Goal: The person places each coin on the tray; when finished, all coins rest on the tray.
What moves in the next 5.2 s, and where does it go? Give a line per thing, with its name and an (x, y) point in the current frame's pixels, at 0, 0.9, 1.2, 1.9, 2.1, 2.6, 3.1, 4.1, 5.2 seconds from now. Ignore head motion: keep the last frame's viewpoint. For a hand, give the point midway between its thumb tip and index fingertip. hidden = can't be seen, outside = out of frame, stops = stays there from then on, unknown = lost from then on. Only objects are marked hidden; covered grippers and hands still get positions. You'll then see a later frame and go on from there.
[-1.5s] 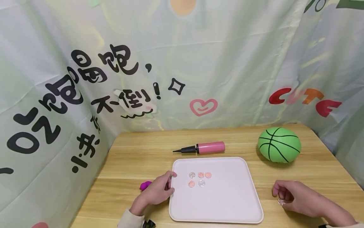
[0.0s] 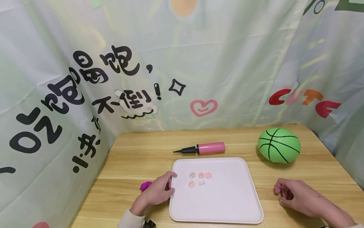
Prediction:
silver coin: (280, 198) (265, 192) (258, 186) (235, 182) (231, 181) (223, 180) (217, 180) (211, 183) (210, 182)
right hand: (283, 200) (269, 194) (262, 189) (239, 184) (236, 183) (227, 181) (222, 181) (214, 181) (213, 181)

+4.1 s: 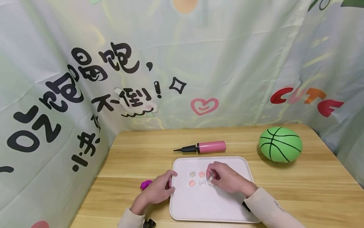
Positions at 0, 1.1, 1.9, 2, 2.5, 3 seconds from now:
right hand: (214, 180) (213, 180) (201, 188) (201, 187) (201, 183) (209, 173)

